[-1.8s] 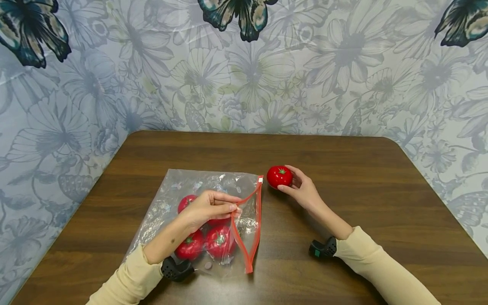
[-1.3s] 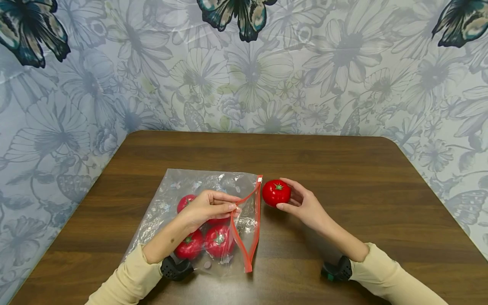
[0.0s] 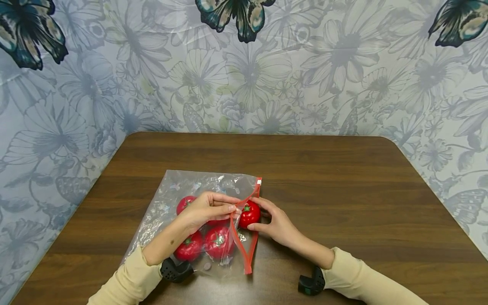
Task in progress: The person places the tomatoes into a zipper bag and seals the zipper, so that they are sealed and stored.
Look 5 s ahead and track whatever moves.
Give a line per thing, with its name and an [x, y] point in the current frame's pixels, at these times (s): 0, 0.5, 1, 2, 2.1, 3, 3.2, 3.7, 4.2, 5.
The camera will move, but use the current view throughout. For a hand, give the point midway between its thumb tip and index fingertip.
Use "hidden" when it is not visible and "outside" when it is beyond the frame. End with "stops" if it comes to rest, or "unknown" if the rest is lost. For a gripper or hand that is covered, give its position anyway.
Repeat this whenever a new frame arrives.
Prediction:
red tomato: [249, 214] [247, 216] [247, 216] [222, 217] stops
left hand: [237, 207] [238, 207] [237, 206] [237, 206] [238, 207] [238, 205] [239, 205] [237, 204] [235, 156] [254, 178]
right hand: [248, 214] [252, 214] [258, 218] [240, 223] [241, 222] [244, 271] [242, 270] [242, 273] [243, 273] [246, 268]

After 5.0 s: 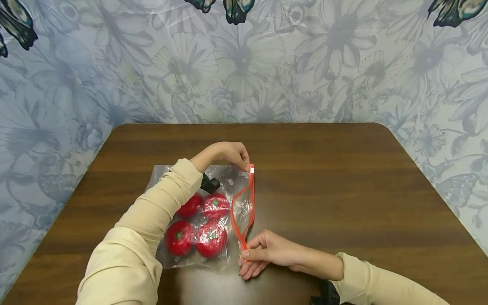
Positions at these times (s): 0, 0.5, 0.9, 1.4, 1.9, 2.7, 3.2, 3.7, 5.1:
clear zipper bag with red seal: [197, 216] [197, 218] [204, 221] [234, 217] [246, 202] [260, 166] [263, 164] [261, 164] [256, 165]
red tomato: [217, 207] [218, 203] [221, 195] [244, 187] [250, 180] [265, 181] [270, 179] [266, 180] [263, 177]
left hand: [247, 171] [238, 161] [220, 154] [211, 158] [205, 150] [186, 130] [189, 125] [186, 122] [190, 120]
right hand: [239, 265] [250, 259] [274, 233] [299, 180] [310, 155] [344, 129] [346, 124] [344, 118] [192, 123]

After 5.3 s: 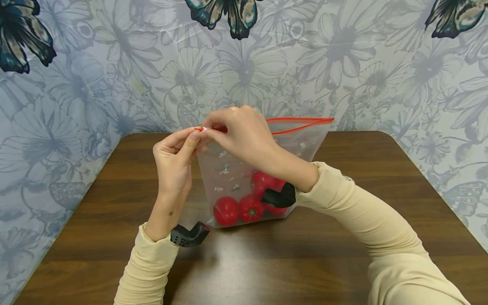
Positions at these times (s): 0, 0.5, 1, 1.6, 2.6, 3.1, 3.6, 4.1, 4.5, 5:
clear zipper bag with red seal: [257, 172] [253, 173] [252, 173] [250, 173] [244, 173] [242, 172] [239, 171] [235, 171] [237, 176] [246, 184]
red tomato: [263, 184] [259, 185] [258, 185] [255, 186] [250, 188] [248, 187] [246, 186] [245, 185] [246, 192] [249, 199]
left hand: [197, 128] [195, 129] [190, 129] [181, 126] [173, 125] [169, 124] [162, 126] [207, 193] [213, 209] [209, 210]
right hand: [200, 133] [206, 136] [219, 136] [251, 135] [290, 137] [310, 135] [310, 133] [297, 128] [304, 133] [303, 136]

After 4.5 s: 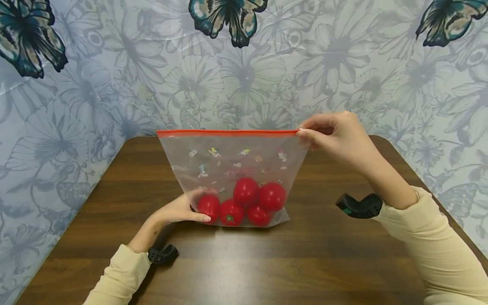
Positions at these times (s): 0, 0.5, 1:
clear zipper bag with red seal: [236, 175] [246, 184] hidden

